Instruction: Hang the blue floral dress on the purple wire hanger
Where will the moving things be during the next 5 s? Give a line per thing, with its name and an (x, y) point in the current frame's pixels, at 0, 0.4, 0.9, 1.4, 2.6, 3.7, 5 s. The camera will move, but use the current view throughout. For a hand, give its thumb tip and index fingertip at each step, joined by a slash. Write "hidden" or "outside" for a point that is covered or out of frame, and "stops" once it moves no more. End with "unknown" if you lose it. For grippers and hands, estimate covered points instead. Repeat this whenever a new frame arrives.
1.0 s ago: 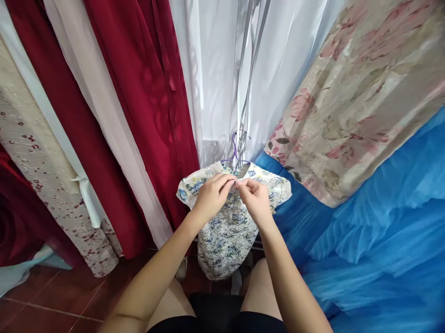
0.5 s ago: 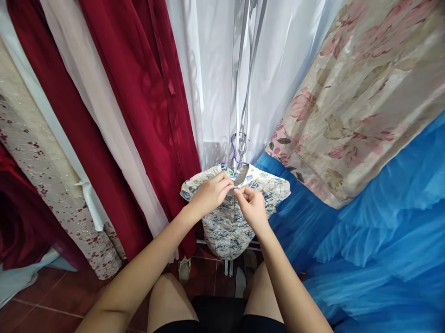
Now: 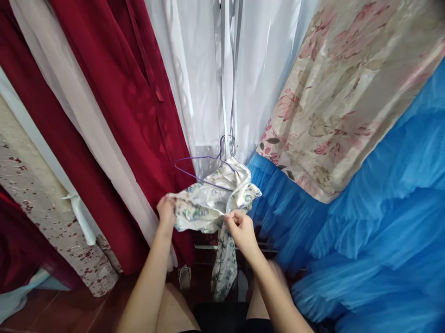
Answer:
blue floral dress: (221, 213) (236, 242) (275, 274) (227, 233) (226, 225) (206, 228) (223, 225)
purple wire hanger: (212, 171) (212, 171) (212, 171) (212, 171) (207, 173) (243, 177) (237, 174)
left hand: (167, 186)/(169, 190) (222, 212)/(225, 213) (251, 271)/(245, 270) (206, 216)/(201, 225) (191, 171)/(190, 178) (188, 202)/(205, 204) (212, 257)/(211, 246)
right hand: (226, 214)/(231, 224) (249, 236)/(245, 237) (274, 229)/(274, 235) (253, 176)/(253, 179) (262, 176)/(255, 186) (263, 207)/(271, 183) (225, 240)/(228, 246)

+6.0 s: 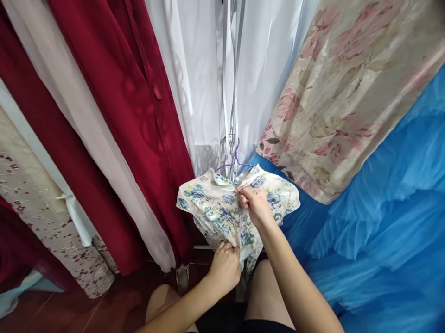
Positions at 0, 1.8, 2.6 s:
blue floral dress: (231, 215) (254, 255) (223, 226)
left hand: (237, 267)/(242, 263) (261, 233)/(261, 236) (193, 193)/(194, 193)

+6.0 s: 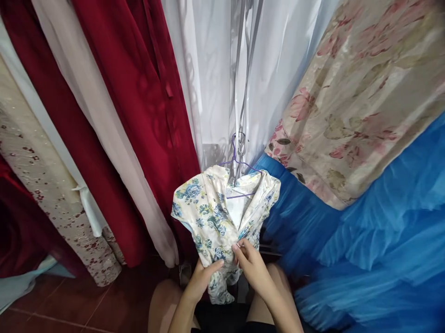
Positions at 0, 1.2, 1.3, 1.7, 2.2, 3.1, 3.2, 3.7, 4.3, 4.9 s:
blue floral dress: (222, 225) (227, 231) (228, 228) (226, 207) (247, 239) (245, 231) (235, 231) (228, 214) (236, 216) (183, 273)
purple wire hanger: (235, 174) (235, 174) (235, 174) (235, 174) (235, 174) (235, 174) (235, 174) (233, 172) (226, 167) (209, 211)
left hand: (220, 256)/(218, 243) (227, 196)/(231, 188) (234, 181)/(238, 186) (174, 172)/(175, 176) (241, 214)/(242, 221) (222, 219)/(220, 218) (208, 215)/(207, 212) (193, 167)/(194, 163) (203, 171)/(205, 165) (245, 198)/(237, 168)
right hand: (235, 246)/(237, 255) (234, 186)/(239, 195) (234, 185)/(238, 193) (232, 209)/(237, 216) (237, 251)/(237, 235) (263, 174)/(264, 176) (258, 175)/(256, 173) (261, 177)/(255, 175) (286, 168)/(280, 176) (245, 229)/(246, 197)

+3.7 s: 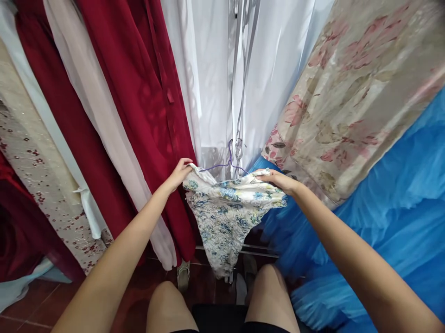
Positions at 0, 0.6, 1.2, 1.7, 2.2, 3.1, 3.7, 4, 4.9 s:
blue floral dress: (226, 215) (234, 216) (183, 270) (227, 229) (226, 224) (236, 224) (242, 205) (237, 216) (240, 216)
purple wire hanger: (230, 174) (226, 168) (210, 208) (232, 173) (247, 176) stops
left hand: (192, 169)/(193, 166) (202, 174)/(204, 167) (242, 198)/(234, 171) (212, 235)/(209, 225) (223, 259)/(220, 246) (243, 267)/(243, 268) (244, 266)/(242, 261) (251, 248)/(254, 248) (248, 247)/(245, 250)
right hand: (257, 179)/(251, 177) (280, 171)/(274, 178) (242, 229)/(243, 197) (264, 202)/(268, 184) (233, 245)/(236, 255) (240, 265)/(240, 279) (241, 206)/(237, 214) (247, 228)/(241, 236) (248, 185)/(241, 191)

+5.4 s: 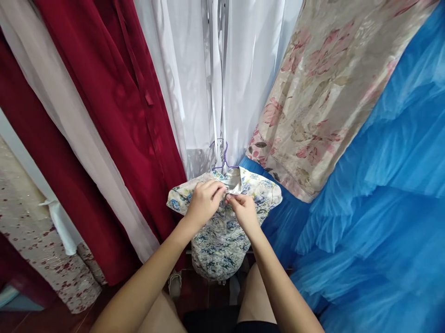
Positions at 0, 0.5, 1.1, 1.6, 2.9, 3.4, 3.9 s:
blue floral dress: (222, 227) (234, 217) (250, 233) (245, 284) (224, 216) (221, 225) (216, 237)
purple wire hanger: (225, 170) (225, 170) (225, 170) (225, 170) (222, 173) (218, 175) (214, 178)
left hand: (222, 187)/(225, 189) (183, 197)/(182, 203) (242, 221)/(244, 226) unknown
right hand: (227, 197)/(226, 206) (243, 218)/(240, 227) (258, 235)/(253, 231) (260, 239)/(255, 243) (253, 174)/(254, 170) unknown

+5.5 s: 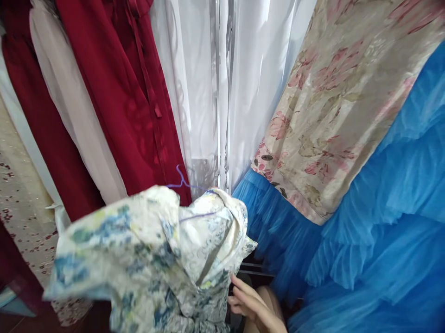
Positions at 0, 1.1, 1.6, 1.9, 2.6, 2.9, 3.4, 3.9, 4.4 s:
blue floral dress: hidden (212, 251) (214, 244) (215, 243) (217, 237) (213, 239) (214, 234) (222, 247) (217, 310)

